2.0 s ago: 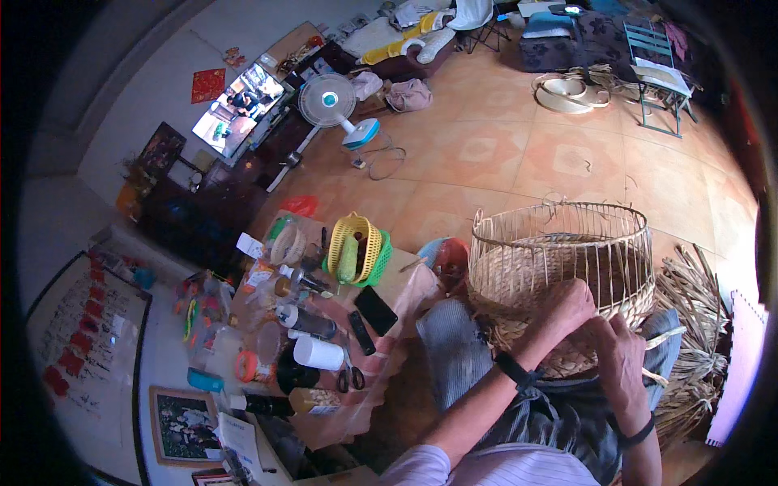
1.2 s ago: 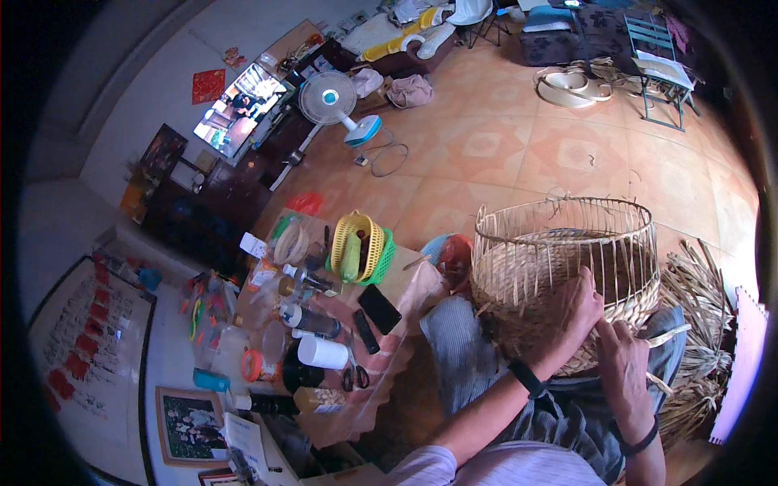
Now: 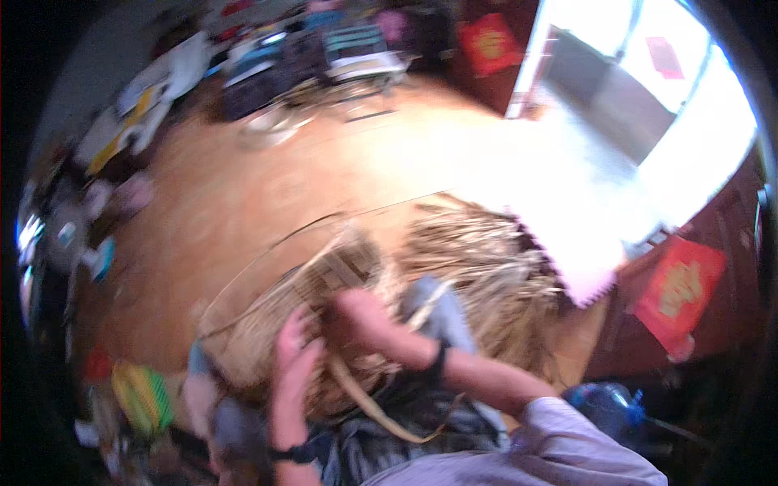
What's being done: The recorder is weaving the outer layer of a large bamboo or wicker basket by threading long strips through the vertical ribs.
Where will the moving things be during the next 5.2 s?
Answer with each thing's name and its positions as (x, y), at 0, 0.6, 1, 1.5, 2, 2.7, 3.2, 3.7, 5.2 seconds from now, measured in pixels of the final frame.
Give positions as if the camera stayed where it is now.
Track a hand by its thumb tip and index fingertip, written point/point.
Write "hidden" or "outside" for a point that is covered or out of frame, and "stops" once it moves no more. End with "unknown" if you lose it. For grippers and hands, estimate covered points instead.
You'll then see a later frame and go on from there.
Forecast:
large woven wicker basket: (304, 306) (337, 298) (289, 318) (296, 325) (300, 321) (296, 323) (294, 324) (291, 329) (294, 319)
dried straw weaving strands: (353, 389) (332, 371) (377, 395) (367, 339) (369, 340) (374, 344) (372, 344) (367, 344) (365, 350)
left hand: (325, 343)/(307, 304) (324, 340)/(313, 320) (341, 339)/(328, 314) (346, 329)/(330, 312) (349, 333)/(332, 316) (346, 329)/(330, 316) (347, 330)/(333, 318) (339, 334)/(322, 322) (336, 341)/(324, 326)
right hand: (332, 328)/(337, 319) (319, 322)/(318, 278) (332, 320)/(333, 302) (344, 314)/(347, 313) (345, 290)/(352, 285) (347, 316)/(346, 309) (348, 310)/(348, 307) (345, 320)/(342, 318) (343, 322)/(340, 321)

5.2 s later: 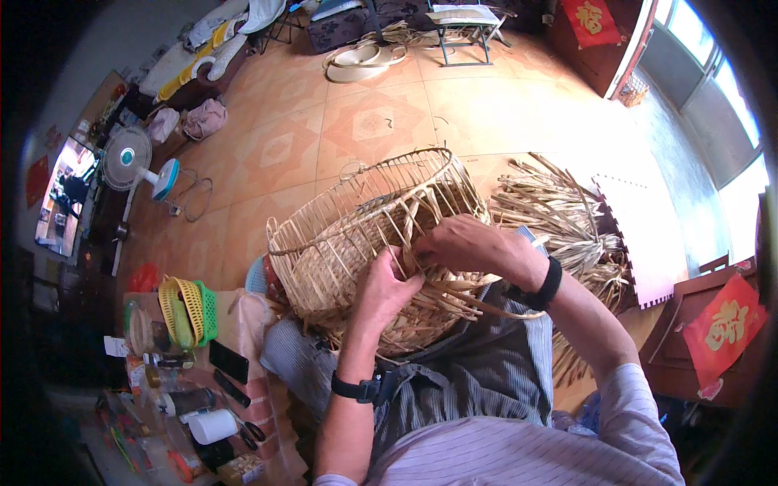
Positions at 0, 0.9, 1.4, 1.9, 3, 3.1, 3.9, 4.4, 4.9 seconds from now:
dried straw weaving strands: (447, 292) (435, 300) (430, 305) (428, 304) (430, 283) (430, 283) (424, 299) (423, 282) (433, 287)
left hand: (419, 276)/(409, 259) (416, 272)/(408, 257) (418, 274)/(407, 258) (416, 275)/(399, 249) (400, 262)/(395, 257) (401, 261)/(396, 257) (404, 266)/(398, 258) (409, 262)/(398, 239) (410, 264)/(391, 252)
right hand: (432, 257)/(428, 256) (419, 238)/(426, 233) (424, 253)/(417, 243) (419, 258)/(419, 251) (421, 269)/(420, 269) (420, 271)/(421, 270) (419, 248)/(424, 237) (416, 242)/(416, 231) (427, 259)/(420, 246)

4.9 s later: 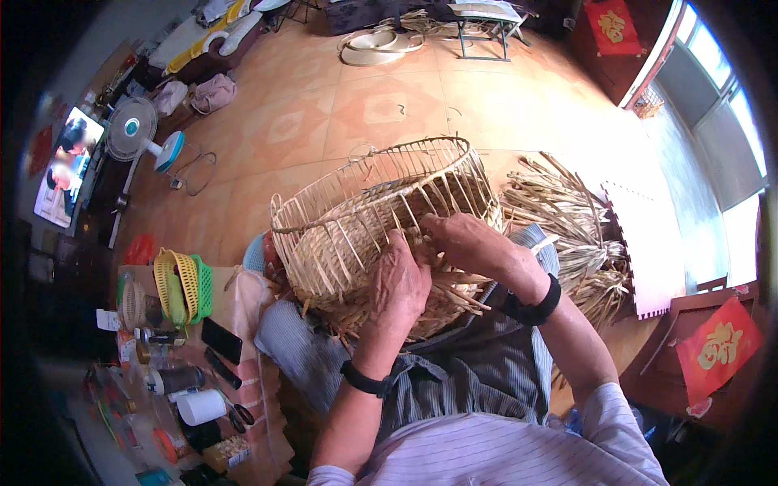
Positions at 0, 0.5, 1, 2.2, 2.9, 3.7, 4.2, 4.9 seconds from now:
large woven wicker basket: (385, 233) (394, 229) (392, 230) (398, 227) (395, 226) (399, 226) (401, 226) (394, 232)
left hand: (419, 252)/(400, 238) (412, 253)/(408, 234) (414, 251)/(407, 251) (412, 252)/(411, 245) (409, 254)/(408, 245) (417, 258)/(418, 246) (421, 258)/(425, 257) (428, 277)/(427, 266)
right hand: (437, 248)/(430, 234) (436, 247)/(437, 251) (421, 221)/(421, 205) (430, 249)/(420, 247) (433, 254)/(430, 240) (450, 259)/(444, 245) (455, 292)/(452, 273) (450, 277)/(452, 258)

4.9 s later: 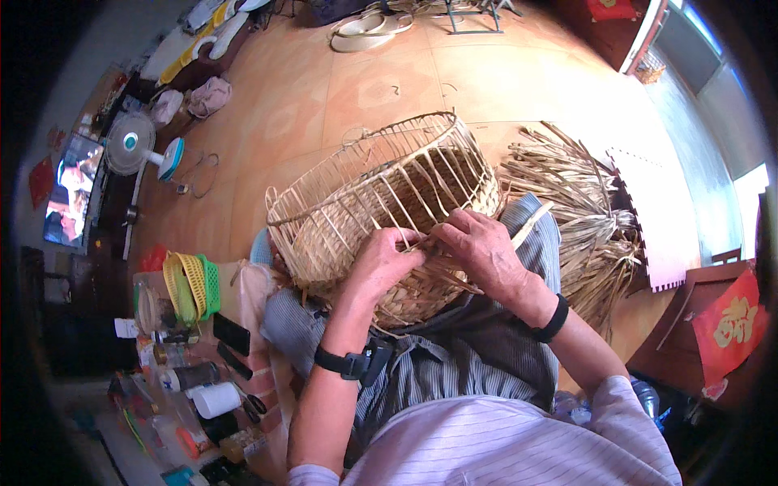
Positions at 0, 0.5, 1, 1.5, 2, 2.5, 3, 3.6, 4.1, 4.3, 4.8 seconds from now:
large woven wicker basket: (383, 214) (379, 213) (379, 216) (368, 220) (368, 233) (378, 230) (385, 225) (384, 226) (378, 229) (376, 231) (371, 230)
dried straw weaving strands: (432, 260) (430, 255) (429, 248) (437, 248) (402, 269) (413, 292) (454, 256) (466, 243) (469, 239) (455, 247) (434, 254)
left hand: (422, 256)/(422, 245) (419, 258)/(405, 245) (422, 256)/(408, 248) (429, 242)/(416, 257) (383, 251)/(377, 261) (382, 246)/(379, 257) (382, 243)/(379, 254) (380, 243)/(377, 258) (382, 245)/(379, 258) (383, 248)/(380, 256) (364, 263)/(362, 256)
right hand: (442, 256)/(442, 235) (443, 256)/(450, 240) (441, 270)/(445, 253) (448, 271)/(458, 266) (417, 306)/(412, 292) (429, 371)/(415, 360) (559, 297)/(562, 280) (601, 232)/(606, 226) (606, 211)/(603, 203) (620, 220)/(618, 211) (489, 290)/(484, 268)

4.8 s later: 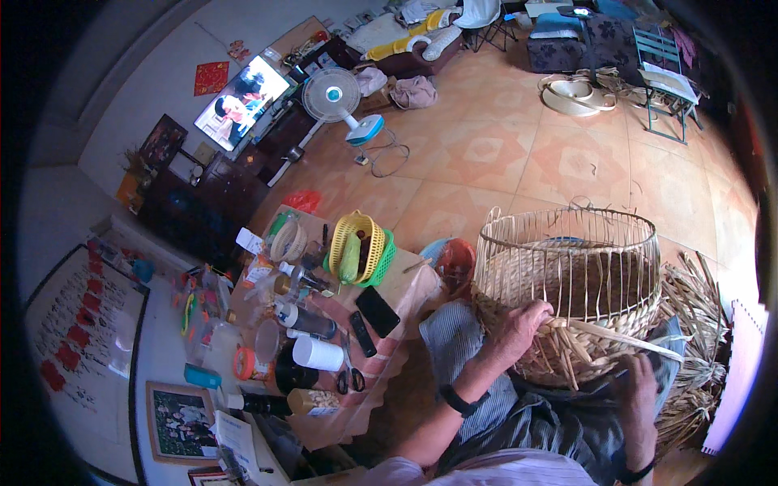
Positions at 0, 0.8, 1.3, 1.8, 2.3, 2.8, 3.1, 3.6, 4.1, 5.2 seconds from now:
dried straw weaving strands: (602, 334) (580, 339) (583, 335) (585, 335) (587, 331) (585, 335) (583, 334) (585, 328) (577, 328) (576, 319)
left hand: (548, 315)/(548, 309) (538, 311)/(541, 308) (536, 318)/(543, 318) (550, 317)/(548, 312) (558, 317)/(548, 317) (558, 312)/(547, 318) (550, 306)/(545, 314) (541, 312)/(553, 303) (560, 319)/(560, 310) (565, 323)/(567, 317)
right hand: (619, 382)/(626, 362) (578, 389)/(592, 377) (593, 365)/(593, 354) (587, 362)/(599, 356) (601, 353)/(604, 337) (572, 378)/(577, 367) (571, 375)/(579, 370) (608, 343)/(604, 334) (601, 316)/(596, 322) (573, 329)/(582, 328)

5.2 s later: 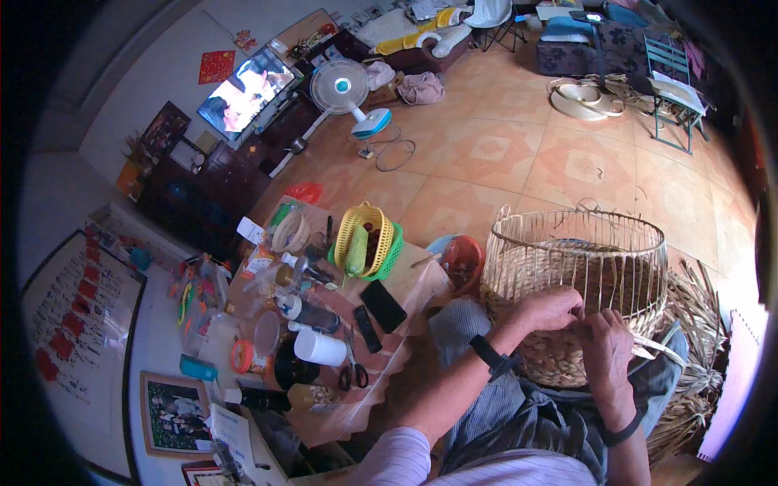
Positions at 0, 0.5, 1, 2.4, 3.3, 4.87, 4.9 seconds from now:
dried straw weaving strands: (583, 321) (583, 325) (583, 322) (581, 321) (586, 330) (569, 340) (570, 338)
left hand: (572, 324)/(574, 318) (575, 322)/(574, 314) (572, 324)/(575, 318) (573, 318)/(572, 317) (565, 309)/(565, 304) (583, 306)/(561, 323) (585, 305)/(564, 320)
right hand: (582, 330)/(590, 330) (582, 335)/(593, 331) (581, 327)/(591, 326) (584, 330)/(589, 328) (602, 341)/(606, 328) (575, 351)/(586, 328) (576, 349)/(586, 327)

